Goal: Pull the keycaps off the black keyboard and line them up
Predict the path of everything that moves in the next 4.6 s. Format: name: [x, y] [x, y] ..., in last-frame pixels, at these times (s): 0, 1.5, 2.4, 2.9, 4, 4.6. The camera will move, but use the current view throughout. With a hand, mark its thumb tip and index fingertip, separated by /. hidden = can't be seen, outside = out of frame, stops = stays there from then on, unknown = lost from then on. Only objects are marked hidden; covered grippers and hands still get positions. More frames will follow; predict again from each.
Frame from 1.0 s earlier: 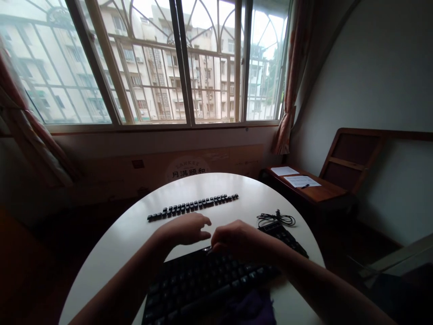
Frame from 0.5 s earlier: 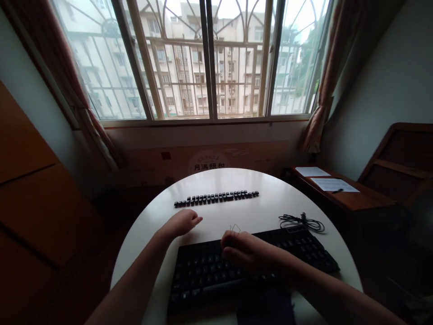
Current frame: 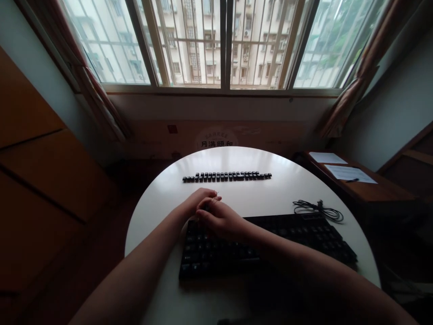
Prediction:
wire keycap puller: [204, 208] [216, 206] [227, 197] hidden [220, 201] [219, 202]
black keycap: hidden [201, 212] [202, 187] [181, 184] stops
right hand: [199, 213]/[199, 214] [212, 200]/[213, 205] [223, 190]/[223, 197] unknown

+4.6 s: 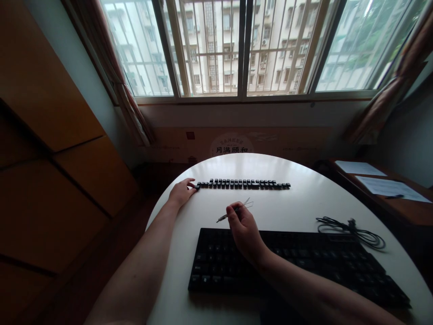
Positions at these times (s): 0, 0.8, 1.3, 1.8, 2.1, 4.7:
wire keycap puller: [233, 211] [233, 212] [232, 212] [231, 216] [222, 223] [240, 206]
left hand: [196, 189]/[196, 180] [196, 190]/[196, 181] [197, 190]/[196, 182] [203, 181]/[201, 184] [236, 212]/[227, 218] [207, 184]/[204, 179]
right hand: [227, 208]/[227, 215] [228, 207]/[227, 215] [227, 208]/[227, 215] [226, 212]/[224, 220] [213, 230]/[215, 235] [237, 201]/[234, 207]

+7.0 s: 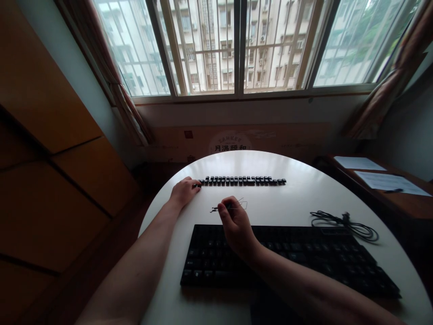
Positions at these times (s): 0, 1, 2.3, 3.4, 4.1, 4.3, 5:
wire keycap puller: [228, 208] [227, 209] [226, 209] [215, 220] [211, 234] [220, 232] [224, 231]
left hand: [199, 188]/[200, 184] [197, 186]/[198, 181] [197, 185]/[198, 180] [228, 210]/[217, 215] stops
right hand: [219, 206]/[219, 210] [218, 207]/[218, 210] [218, 207]/[218, 211] [206, 228]/[210, 233] [205, 251]/[209, 248] [211, 245]/[217, 245] [213, 242]/[220, 243]

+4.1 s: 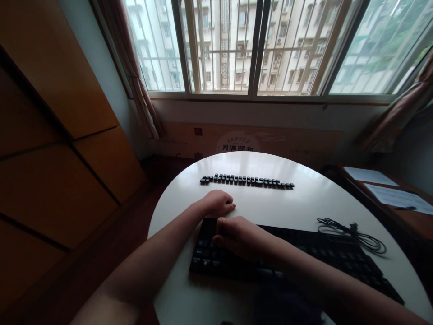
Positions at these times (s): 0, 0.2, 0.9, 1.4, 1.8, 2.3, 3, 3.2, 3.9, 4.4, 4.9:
wire keycap puller: [221, 227] [230, 226] [234, 225] [246, 211] [255, 204] [281, 212] [276, 226] [277, 226] [278, 226] [279, 227] [264, 224]
black keycap: hidden hidden hidden [228, 214] [239, 203] [226, 152] [212, 180] stops
left hand: [234, 207]/[225, 210] [235, 207]/[226, 210] [236, 207]/[226, 211] [235, 203]/[235, 207] [238, 207]/[241, 204] [228, 158]/[226, 154] [211, 184]/[213, 181] [210, 184]/[212, 181] [209, 182]/[211, 179] [208, 173]/[207, 172] [248, 201]/[237, 207]
right hand: [215, 241]/[219, 239] [221, 236]/[226, 237] [223, 234]/[229, 236] [240, 210]/[242, 215] [243, 205]/[248, 208] [267, 209]/[268, 213] [263, 225]/[265, 229] [263, 224]/[265, 230] [264, 228]/[265, 232] [265, 230]/[267, 233] [249, 230]/[250, 235]

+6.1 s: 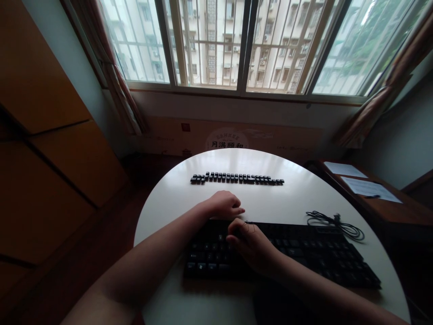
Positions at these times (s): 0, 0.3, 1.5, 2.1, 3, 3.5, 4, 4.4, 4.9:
wire keycap puller: [240, 231] [241, 230] [274, 211] [272, 214] [271, 218] stops
black keycap: hidden hidden [243, 202] [213, 180] [216, 190] [209, 182] stops
left hand: [244, 212]/[232, 214] [245, 211]/[232, 214] [240, 205]/[245, 205] [213, 182]/[213, 183] [215, 191]/[216, 191] [209, 185]/[210, 183] [207, 182]/[208, 180] [206, 182]/[208, 178] [206, 182]/[209, 174]
right hand: [227, 239]/[231, 240] [228, 236]/[232, 238] [264, 212]/[268, 214] [260, 215]/[265, 216] [259, 220]/[264, 222] [261, 222]/[265, 223] stops

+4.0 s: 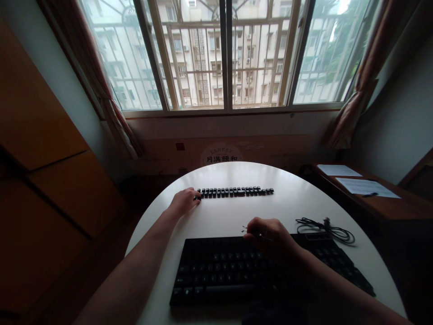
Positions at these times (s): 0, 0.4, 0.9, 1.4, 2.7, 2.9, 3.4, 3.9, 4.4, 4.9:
wire keycap puller: [256, 232] [256, 232] [257, 233] [249, 236] [231, 247] [234, 244] [256, 222] [255, 224] [261, 224] [259, 227]
black keycap: hidden hidden hidden hidden hidden hidden [240, 229] [239, 223] [200, 179] [204, 198]
left hand: [199, 201]/[200, 199] [198, 200]/[200, 196] [197, 200]/[200, 192] [239, 223]/[234, 229] [241, 225]/[235, 230] [240, 225]/[235, 230] [239, 222]/[240, 222] [240, 228]/[244, 224] [200, 180]/[201, 178] [204, 201]/[207, 199]
right hand: [245, 237]/[250, 239] [245, 236]/[250, 239] [245, 237]/[251, 239] [234, 246]/[240, 248] [218, 257]/[223, 257] [224, 247]/[228, 248] [244, 225]/[248, 227] [245, 225]/[250, 228] [251, 226]/[255, 231] [248, 230]/[253, 235]

